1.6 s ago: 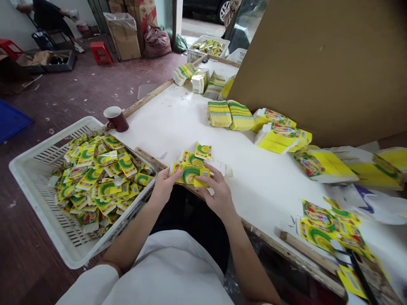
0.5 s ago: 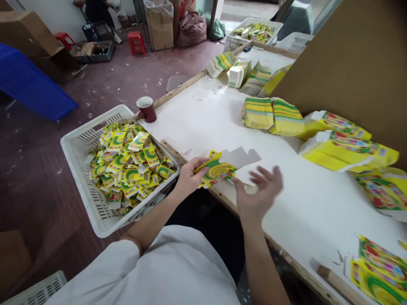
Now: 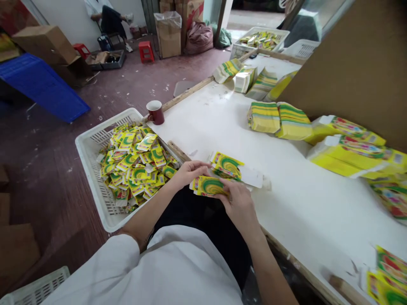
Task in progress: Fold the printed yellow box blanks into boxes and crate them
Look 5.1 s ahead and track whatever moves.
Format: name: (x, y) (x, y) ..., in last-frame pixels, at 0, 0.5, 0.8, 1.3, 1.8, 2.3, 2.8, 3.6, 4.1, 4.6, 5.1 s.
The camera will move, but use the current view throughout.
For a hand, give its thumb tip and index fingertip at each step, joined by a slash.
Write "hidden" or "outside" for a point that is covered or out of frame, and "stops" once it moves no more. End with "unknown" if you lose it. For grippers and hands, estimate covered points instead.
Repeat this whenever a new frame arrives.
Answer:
yellow printed box blank: (210, 186) (234, 177) (238, 176) (249, 185) (223, 188) (207, 174) (214, 171) (215, 185) (216, 184) (218, 175) (228, 180)
left hand: (208, 166)/(212, 167) (152, 162)/(148, 148) (140, 153)/(133, 141) (133, 173)/(131, 162) (194, 205)/(188, 163) (205, 168)/(213, 165) unknown
right hand: (218, 191)/(220, 180) (238, 184)/(250, 174) (241, 184)/(255, 173) (237, 197)/(259, 178) (222, 194)/(223, 179) (211, 194)/(214, 184) (214, 186)/(218, 175) (225, 181)/(220, 166) (217, 188)/(216, 171) (223, 187)/(231, 171) (239, 184)/(262, 166)

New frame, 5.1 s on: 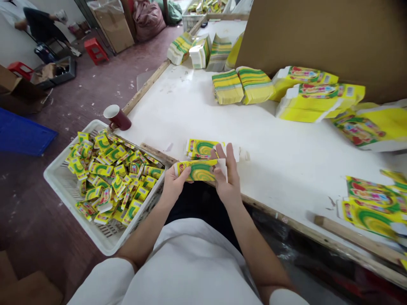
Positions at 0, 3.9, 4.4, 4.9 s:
yellow printed box blank: (200, 170) (170, 163) (177, 169) hidden
right hand: (214, 169)/(230, 145) (179, 173)/(177, 163) (186, 179)/(182, 171) (209, 157)/(212, 143)

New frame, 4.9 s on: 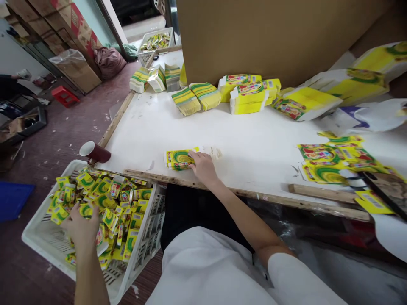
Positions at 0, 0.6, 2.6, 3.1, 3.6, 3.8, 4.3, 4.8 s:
yellow printed box blank: (182, 158) (151, 183) (170, 187) (170, 189) (166, 193) (172, 179) (165, 189) (163, 184)
right hand: (189, 166)/(187, 153) (159, 209)/(161, 185) (162, 179)/(166, 171) (161, 181)/(163, 169) (169, 198)/(159, 181) (181, 179)/(174, 161) (179, 195)/(171, 189) (176, 190)/(167, 184)

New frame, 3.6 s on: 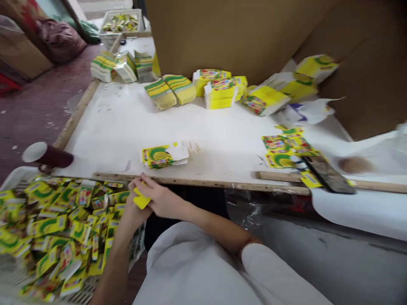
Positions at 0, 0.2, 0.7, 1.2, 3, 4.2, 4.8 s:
yellow printed box blank: (142, 197) (148, 181) (141, 192) (138, 189) (69, 212) hidden hidden
yellow printed box blank: (159, 155) (159, 155) (159, 155) (159, 155) (160, 157) (147, 185) (156, 193)
left hand: (152, 195)/(142, 183) (147, 192)/(126, 184) (136, 192)/(127, 185) (131, 189)/(124, 184) (62, 214)/(37, 218) (121, 214)/(118, 171) (162, 198)/(152, 184)
right hand: (146, 202)/(133, 184) (158, 179)/(149, 161) (156, 198)/(147, 192) (153, 192)/(142, 188) (167, 163)/(165, 150) (161, 180)/(153, 181) (150, 186)/(144, 173)

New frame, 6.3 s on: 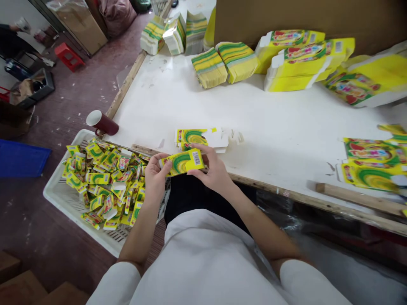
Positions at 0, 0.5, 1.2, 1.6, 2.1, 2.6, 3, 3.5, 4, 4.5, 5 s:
yellow printed box blank: (182, 162) (107, 163) hidden hidden hidden hidden hidden hidden hidden hidden hidden
yellow printed box blank: (193, 137) (195, 140) (167, 161) (187, 164) (182, 165) (187, 169) (187, 159) (184, 165) (182, 163) (185, 163) (103, 167)
left hand: (174, 160)/(167, 156) (113, 167)/(96, 161) (162, 154)/(174, 147) (178, 161)/(177, 157) (190, 177)/(179, 154) (190, 179)/(183, 160) (188, 170)/(166, 153) (176, 163)/(166, 156) (176, 161)/(168, 157) (178, 164)/(170, 158) (115, 163)/(96, 161)
right hand: (188, 170)/(190, 150) (207, 147)/(203, 135) (182, 179)/(187, 167) (188, 167)/(191, 165) (189, 174)/(193, 146) (188, 164)/(179, 152) (196, 163)/(188, 152) (193, 169)/(189, 163) (191, 169)/(187, 163) (191, 166)/(191, 151) (204, 147)/(202, 136)

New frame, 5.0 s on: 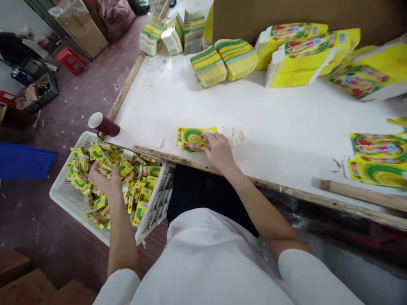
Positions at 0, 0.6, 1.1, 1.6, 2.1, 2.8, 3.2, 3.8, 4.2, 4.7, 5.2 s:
yellow printed box blank: (194, 138) (167, 165) (185, 166) (191, 172) (186, 164) (149, 157) hidden hidden hidden hidden hidden
yellow printed box blank: hidden (193, 138) (193, 138) (193, 138) (193, 138) (193, 138) (189, 143) (169, 165) (173, 164) (190, 170) (193, 174)
left hand: (117, 164)/(98, 161) (149, 161)/(172, 155) (190, 186)/(175, 146) (194, 180)/(190, 164) (180, 165)/(171, 158) (140, 160)/(131, 156) (164, 164)/(152, 152) (138, 170)/(172, 150) (139, 171)/(170, 146) (198, 181)/(192, 157) (198, 183)/(195, 164)
right hand: (205, 145)/(202, 135) (174, 185)/(178, 167) (194, 168)/(187, 170) (191, 170)/(184, 150) (195, 171)/(189, 152) (190, 161)/(198, 132) (202, 156)/(201, 141) (181, 179)/(184, 165) (186, 170)/(183, 167) (199, 170)/(216, 142) (195, 169)/(189, 153)

